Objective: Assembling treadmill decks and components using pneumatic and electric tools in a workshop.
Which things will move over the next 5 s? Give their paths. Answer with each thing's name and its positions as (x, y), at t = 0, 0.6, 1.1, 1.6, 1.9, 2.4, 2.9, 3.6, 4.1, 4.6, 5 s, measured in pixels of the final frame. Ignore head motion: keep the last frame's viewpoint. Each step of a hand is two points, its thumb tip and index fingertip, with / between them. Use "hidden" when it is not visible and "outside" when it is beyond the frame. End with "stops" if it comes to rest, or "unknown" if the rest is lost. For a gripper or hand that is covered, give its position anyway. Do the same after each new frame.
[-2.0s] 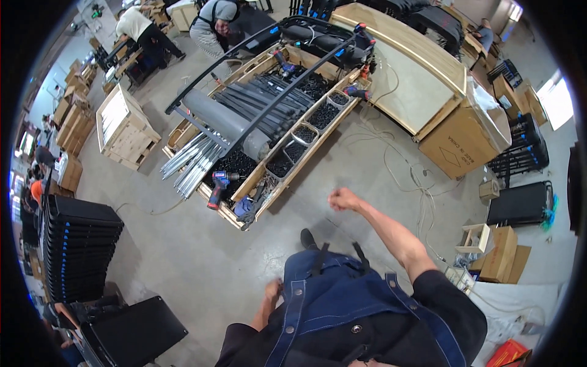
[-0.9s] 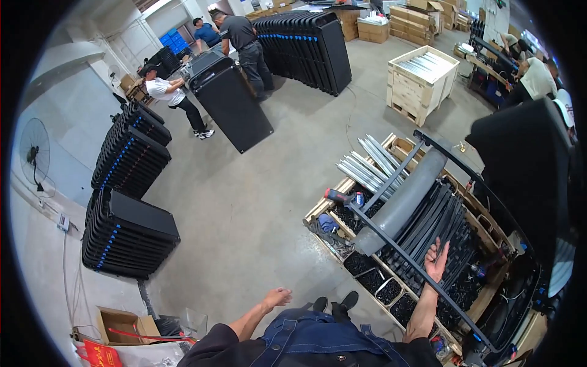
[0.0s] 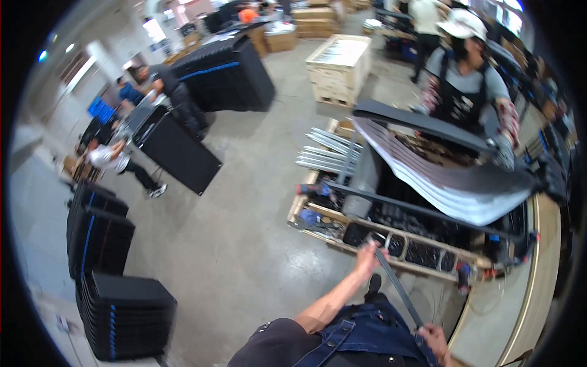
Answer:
flat black metal bar: (397, 285) (454, 208) (456, 164) (445, 168) (447, 158) (434, 173) (427, 198) (426, 200) hidden hidden hidden
treadmill deck with dark gray belt: (440, 158) (440, 158) (434, 170) (441, 170) (435, 171) (441, 164) (432, 163) (427, 162) (423, 164) (416, 171) (420, 170)
left hand: (372, 240)/(380, 244) (426, 157)/(422, 167) (420, 112)/(421, 115) (425, 130)/(426, 135) (425, 117)/(426, 123) (420, 149)/(422, 156) (415, 175)/(414, 180) (403, 182)/(402, 186) (367, 176)/(367, 179) (372, 181)/(374, 192) (368, 187)/(369, 198)
right hand: (420, 328)/(418, 333) (465, 258)/(458, 252) (449, 181)/(449, 175) (440, 186)/(439, 181) (439, 179)/(439, 173) (431, 180)/(425, 182) (426, 185)/(422, 188) (507, 212)/(504, 210) (505, 214)/(501, 224) (504, 214)/(505, 222) (494, 232)/(501, 222)

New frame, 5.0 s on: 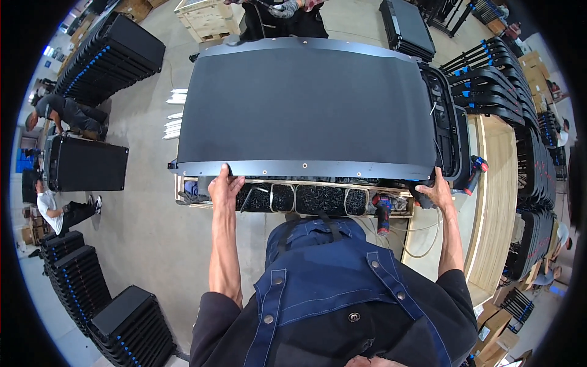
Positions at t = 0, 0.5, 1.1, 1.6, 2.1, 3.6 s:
treadmill deck with dark gray belt: (305, 108) (304, 106) (306, 109) (342, 118) (323, 106) (288, 112)
black pneumatic screwdriver: hidden hidden hidden hidden (450, 203) (442, 237)
left hand: (223, 161)/(232, 169) (211, 172)/(225, 162) (224, 161)/(226, 157) (215, 156)/(223, 151) (245, 152)/(253, 156) (257, 202)/(255, 199)
right hand: (420, 184)/(432, 169) (426, 182)/(436, 181) (426, 179)/(433, 180) (423, 180)/(432, 180) (444, 205)/(449, 205) (459, 237)/(460, 213)

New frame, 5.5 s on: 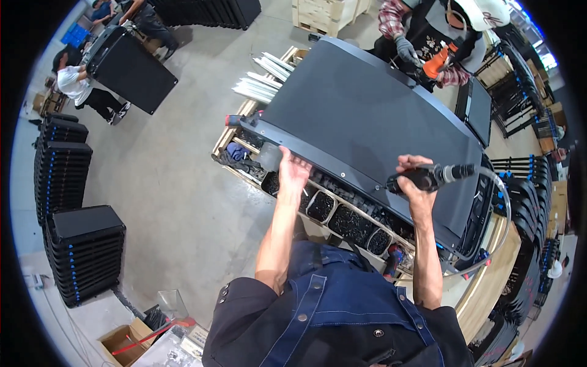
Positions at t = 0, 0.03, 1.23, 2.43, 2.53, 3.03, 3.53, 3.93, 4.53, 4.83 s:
black pneumatic screwdriver: (422, 179) (423, 181) (413, 175) (415, 186) (415, 186) (415, 186) (415, 186) (415, 186) (406, 186) (412, 177)
L-shaped metal socket wrench: (305, 192) (306, 193) (307, 191) (307, 199) (303, 232) (349, 256) (369, 229) (356, 224) (352, 211) (350, 208)
left hand: (281, 147)/(298, 145) (280, 145)/(297, 143) (283, 135)/(292, 140) (304, 206)/(311, 194) (315, 211)/(317, 208) (359, 227)/(354, 227) (368, 230)/(370, 223) (366, 230)/(359, 224) (372, 187)/(372, 192) (369, 186)/(370, 188)
right hand: (402, 179)/(412, 161) (400, 181)/(409, 162) (383, 178)/(395, 151) (334, 218)/(332, 220) (335, 211)/(337, 216) (374, 225)/(367, 220) (383, 229)/(376, 224) (367, 230)/(366, 226) (374, 182)/(406, 157) (392, 176)/(408, 158)

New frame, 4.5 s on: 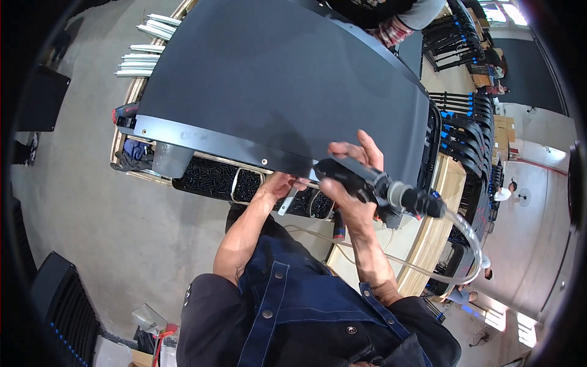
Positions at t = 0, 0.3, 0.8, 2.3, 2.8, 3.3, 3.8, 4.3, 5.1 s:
black pneumatic screwdriver: (365, 183) (369, 166) (368, 176) (403, 251) (404, 241) (389, 221) (395, 220) stops
orange pneumatic screwdriver: hidden hidden hidden hidden hidden hidden (364, 219) (380, 228) (389, 268)
L-shaped metal socket wrench: (288, 200) (286, 196) (291, 196) (211, 178) stops
left hand: (304, 160)/(305, 164) (300, 158)/(301, 159) (304, 160)/(303, 150) (293, 167)/(292, 164) (283, 152)/(280, 148) (280, 149)/(274, 153) (276, 148)/(271, 151) (263, 194)/(257, 186) (270, 188)/(271, 186)
right hand: (317, 182)/(358, 137) (342, 169)/(359, 136) (333, 180)/(351, 159) (393, 243)/(397, 242) (394, 241)/(398, 239) (384, 219)/(383, 217) (361, 224)/(368, 225) (373, 226)/(375, 222) (406, 264)/(397, 259)

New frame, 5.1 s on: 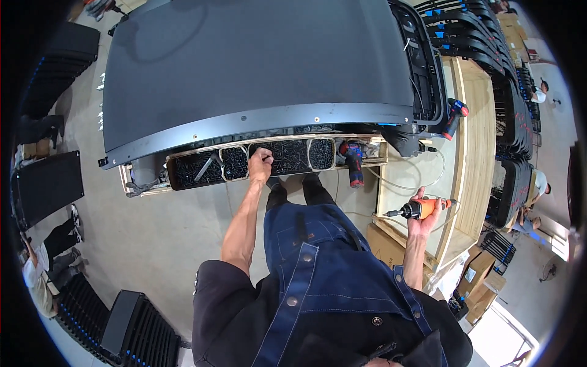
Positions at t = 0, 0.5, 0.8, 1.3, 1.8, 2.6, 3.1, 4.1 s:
orange pneumatic screwdriver: (422, 208) (452, 231) (435, 203) (431, 177) (458, 168) (457, 116) (457, 120) (448, 143)
left hand: (269, 156)/(269, 153) (267, 156)/(274, 152) (297, 165)/(301, 159) (349, 172)/(351, 171) (386, 155)/(381, 151) (390, 143)/(390, 148) (388, 155)/(388, 159) (361, 154)/(359, 148)
right hand: (441, 199)/(429, 196) (464, 226)/(464, 209) (440, 198)/(445, 169) (438, 167)/(438, 154) (457, 160)/(459, 149) (432, 112)/(440, 98) (431, 116)/(442, 104) (446, 136)/(445, 117)

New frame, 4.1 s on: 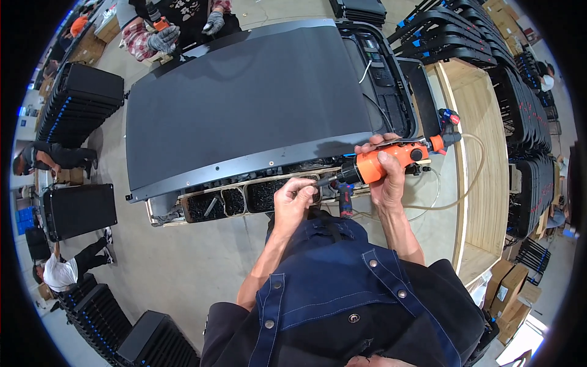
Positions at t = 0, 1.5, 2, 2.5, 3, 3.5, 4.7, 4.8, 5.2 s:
orange pneumatic screwdriver: (387, 161) (278, 154) (272, 162) (175, 181) (168, 176) (157, 164) (124, 204) (117, 207) (111, 194)
left hand: (312, 187)/(313, 183) (249, 192)/(257, 188) (232, 199)/(238, 194) (196, 178)/(204, 186) (202, 208)/(213, 204) (177, 208)/(189, 204) (148, 203)/(159, 201) (143, 202)/(154, 201) (145, 194)/(150, 191)
right hand: (382, 155)/(385, 135) (262, 160)/(272, 127) (259, 161)/(267, 137) (166, 188)/(162, 167) (163, 183)/(157, 168) (152, 173)/(150, 148) (122, 208)/(122, 185) (115, 210)/(115, 189) (113, 198)/(106, 184)

